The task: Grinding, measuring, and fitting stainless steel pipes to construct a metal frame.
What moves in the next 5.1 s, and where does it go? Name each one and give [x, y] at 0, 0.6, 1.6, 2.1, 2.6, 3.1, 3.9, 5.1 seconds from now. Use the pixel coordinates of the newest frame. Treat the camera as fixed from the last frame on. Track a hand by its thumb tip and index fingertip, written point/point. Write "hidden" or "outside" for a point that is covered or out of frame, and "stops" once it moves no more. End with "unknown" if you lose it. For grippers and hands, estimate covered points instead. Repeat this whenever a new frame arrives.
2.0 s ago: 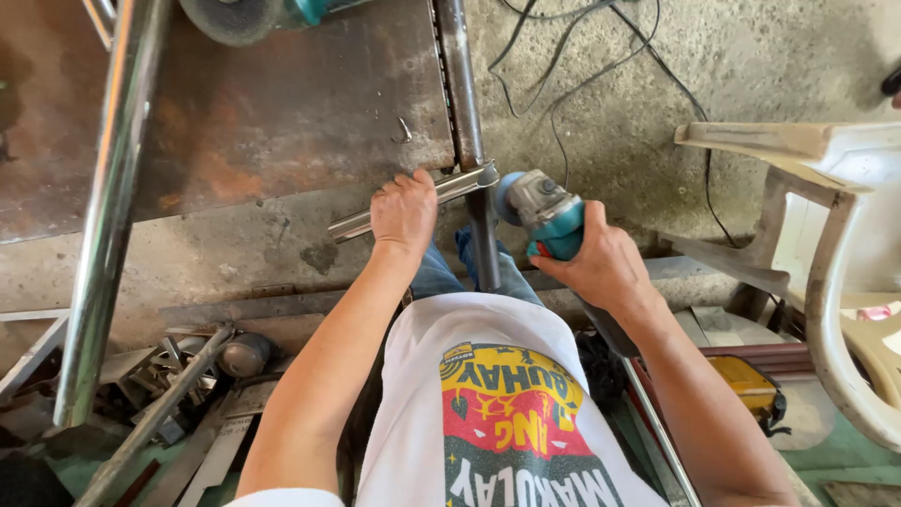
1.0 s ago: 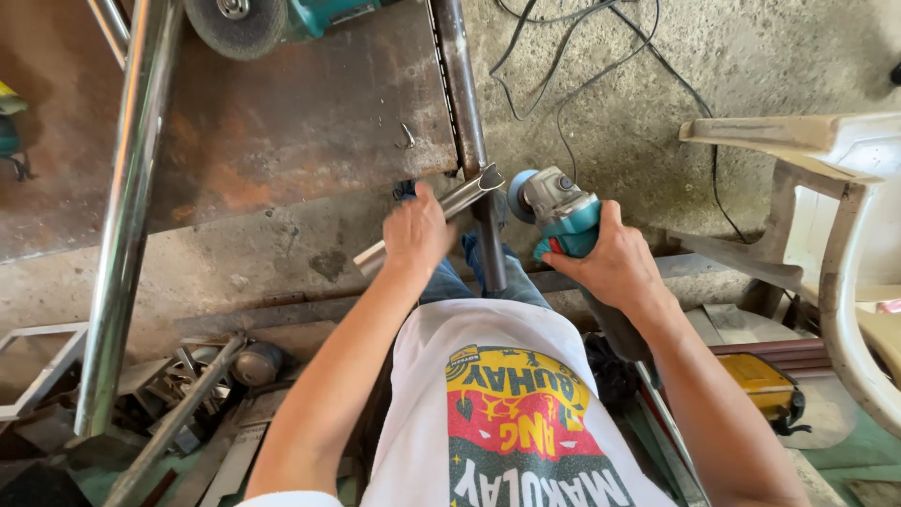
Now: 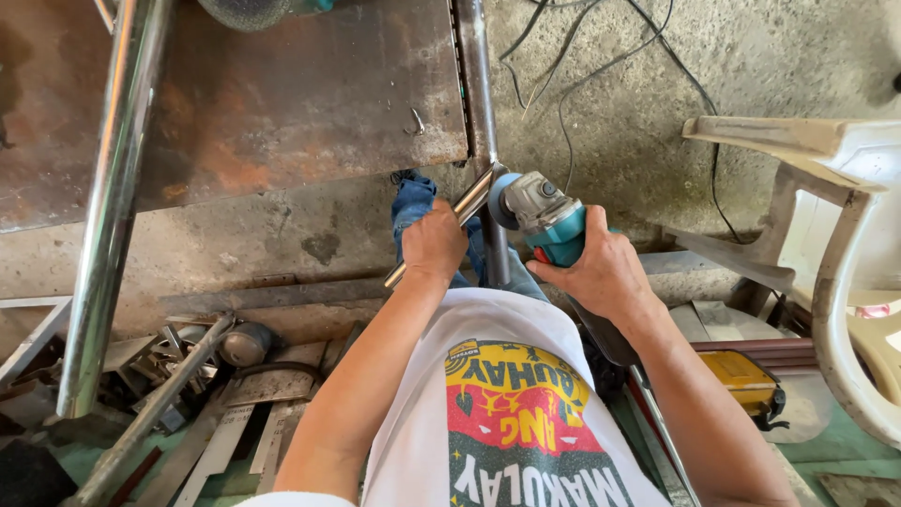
short notched stainless steel pipe: [442, 227] [440, 225] [426, 221] [419, 214] [413, 222] outside outside outside
small teal angle grinder with gray grip: [562, 245] [560, 245] [575, 218] [545, 214] [569, 213] [407, 132] [231, 29] [245, 51]
left hand: [456, 229]/[442, 221] [452, 228]/[440, 220] [439, 223]/[428, 222] [438, 218]/[425, 213] [438, 231]/[417, 224] outside outside outside
right hand: [532, 266]/[580, 225] [533, 265]/[583, 222] [547, 234]/[594, 196] [511, 233]/[556, 179] [539, 226]/[584, 179] [491, 179]/[487, 155] [370, 171]/[386, 125] [364, 184]/[382, 114]

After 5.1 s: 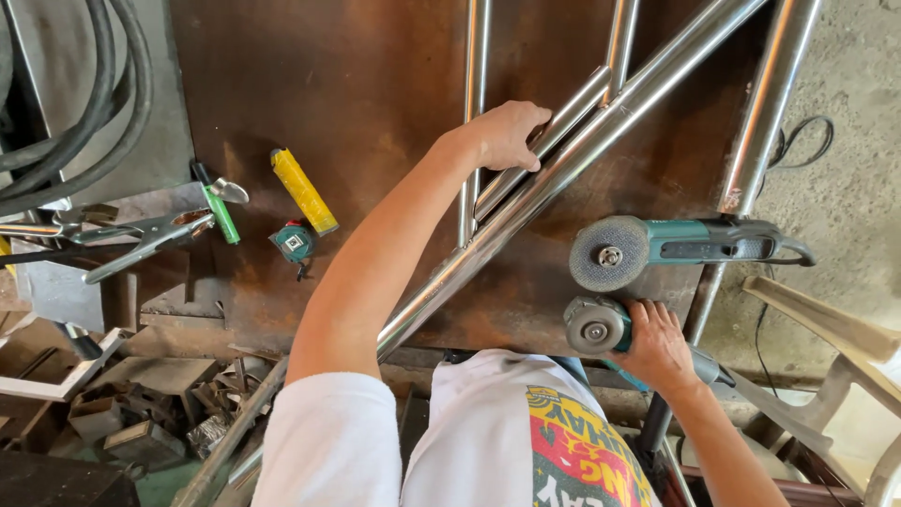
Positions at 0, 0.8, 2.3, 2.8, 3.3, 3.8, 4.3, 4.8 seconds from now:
short notched stainless steel pipe: [542, 144] [554, 133] [540, 167] [543, 124] [534, 122] [539, 117] [540, 142] [532, 150]
small teal angle grinder with gray grip: [645, 346] [631, 316] stops
left hand: [537, 171]/[549, 115] [539, 154]/[549, 126] [530, 189]/[547, 140] [537, 107]/[518, 116] [530, 107]/[536, 98] [538, 101]/[529, 105] [539, 126]/[531, 130] [583, 86]/[589, 72]
right hand: [602, 355]/[627, 305] [654, 368]/[684, 321] [616, 369]/[621, 338] [654, 344]/[667, 312] [620, 123]/[602, 38] [607, 92]/[600, 35] [495, 176]/[565, 194] [492, 180]/[544, 195]

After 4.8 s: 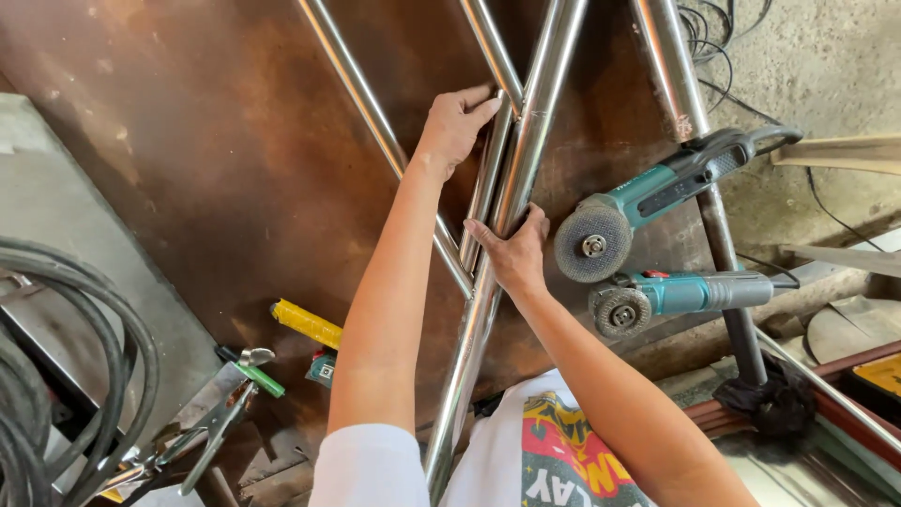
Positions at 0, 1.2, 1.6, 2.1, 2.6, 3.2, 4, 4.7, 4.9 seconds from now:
short notched stainless steel pipe: [487, 180] [487, 171] [483, 158] [481, 155] [492, 167] [474, 133] [461, 117] [461, 75] [455, 62]
left hand: [495, 106]/[494, 88] [486, 133]/[476, 150] [450, 228]/[440, 231] [472, 245]/[458, 234] [430, 238]/[427, 241] [423, 203]/[420, 200] [460, 201]/[433, 143] [461, 152]/[445, 130] [453, 139]/[437, 129]
right hand: [469, 226]/[523, 207] [484, 223]/[471, 213] [486, 200]/[474, 195] [480, 195]/[475, 196] [496, 194]/[480, 197] [476, 154]/[469, 160] [450, 154]/[455, 152] [555, 98]/[584, 41] [552, 95]/[576, 37]

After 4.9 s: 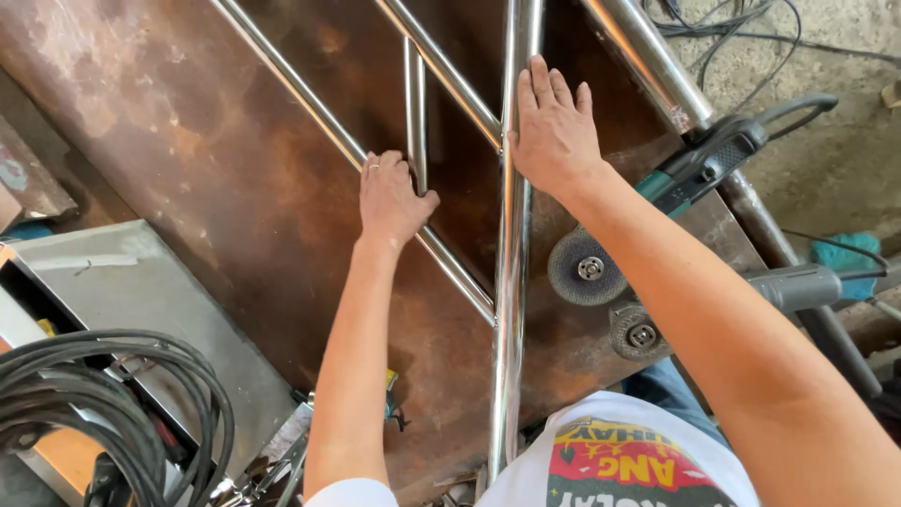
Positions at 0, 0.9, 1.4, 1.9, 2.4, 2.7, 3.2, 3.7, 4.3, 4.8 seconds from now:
short notched stainless steel pipe: [417, 124] [432, 164] [449, 164] [444, 161] [445, 152] [445, 157] [458, 158] [450, 153] [444, 163] [445, 177]
left hand: [427, 193]/[412, 186] [445, 235]/[426, 225] [475, 258]/[407, 237] [457, 248]/[392, 209] [459, 223]/[427, 166] [452, 223]/[427, 169] [462, 230]/[437, 175] [457, 226]/[435, 172] [463, 233]/[433, 201] [419, 115]/[404, 77]
right hand: [515, 134]/[530, 73] [414, 207]/[432, 176] [435, 180]/[469, 155] [437, 178]/[467, 164] [445, 179]/[466, 178] [454, 81]/[470, 54] [463, 77]/[469, 78] [450, 72]/[468, 72] [453, 184]/[431, 171] [467, 210]/[435, 176]

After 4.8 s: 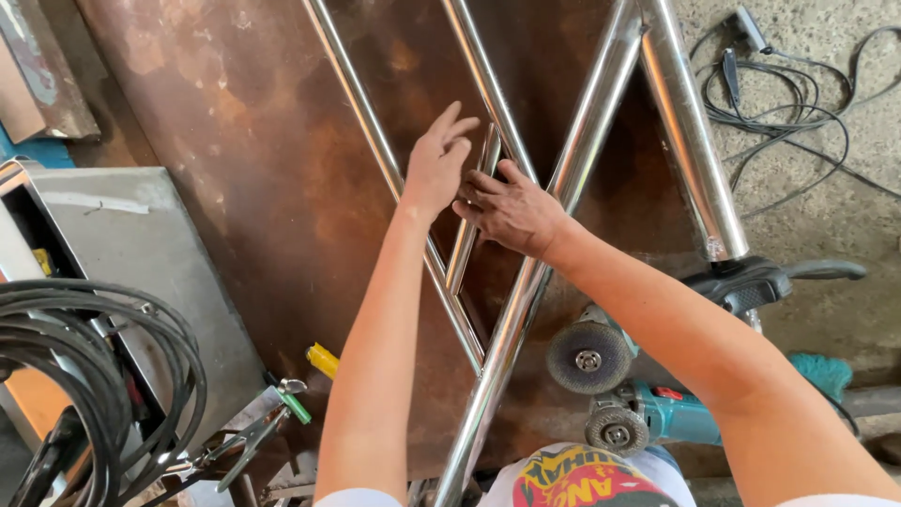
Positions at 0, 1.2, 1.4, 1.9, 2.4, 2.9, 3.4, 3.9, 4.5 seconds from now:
short notched stainless steel pipe: [473, 210] [475, 202] [476, 203] [472, 196] [487, 216] [489, 214] [517, 243] [510, 253] [514, 260]
left hand: [466, 148]/[460, 107] [497, 160]/[478, 148] [498, 154]/[493, 150] [498, 166]/[493, 143] [505, 213]/[486, 202] [501, 212]/[483, 199] [539, 237]/[521, 205] [523, 243]/[505, 192] [523, 254]/[517, 196]
right hand: [485, 245]/[464, 206] [485, 230]/[475, 202] [487, 230]/[472, 199] [491, 229]/[471, 199] [576, 144]/[574, 115] [571, 143]/[563, 135] [570, 120]/[560, 118] [570, 112]/[557, 119] [575, 108]/[563, 115]

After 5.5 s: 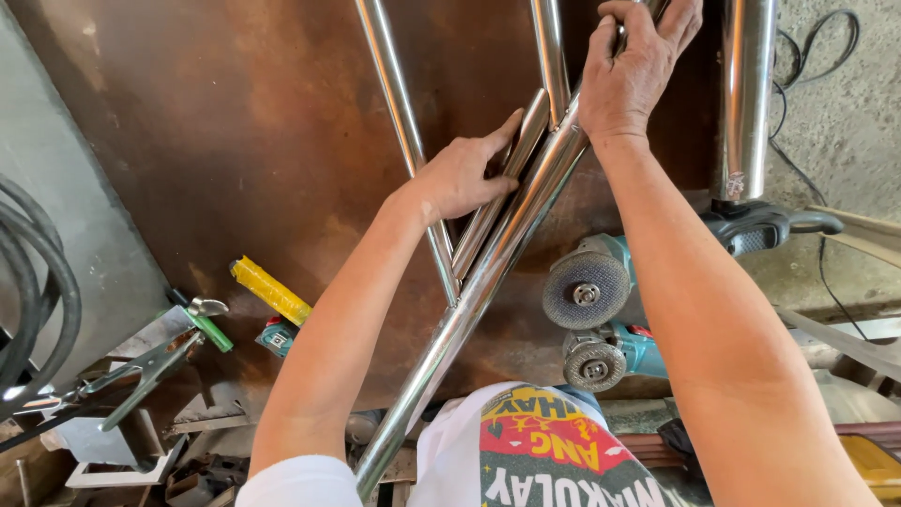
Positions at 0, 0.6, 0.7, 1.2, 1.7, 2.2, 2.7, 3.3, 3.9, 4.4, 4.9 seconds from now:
short notched stainless steel pipe: [500, 184] [499, 184] [497, 184] [499, 187] [497, 192] [495, 196] [497, 195] [494, 203] [479, 208] [504, 361] [552, 391]
small teal angle grinder with gray grip: [656, 355] [656, 355] [656, 355] [656, 355] [656, 355] [656, 355] [656, 355] [656, 355] [656, 355] [617, 347] [609, 370]
left hand: [509, 188]/[516, 109] [507, 188]/[515, 107] [505, 189]/[513, 109] [507, 195]/[513, 116] [497, 199]/[513, 121] [515, 169]/[516, 112] [515, 164]/[525, 115] [517, 171]/[521, 124] [494, 179]/[482, 173] [488, 318]/[537, 315] [510, 375]/[558, 336]
right hand: [606, 23]/[599, 18] [604, 19]/[602, 14] [604, 18]/[603, 18] [613, 24]/[605, 24] [601, 30]/[598, 28] [591, 35]/[581, 35] [587, 36]/[585, 30] [592, 42]/[585, 40] [624, 90]/[624, 66] [611, 382]/[616, 333] [602, 363]/[596, 381]

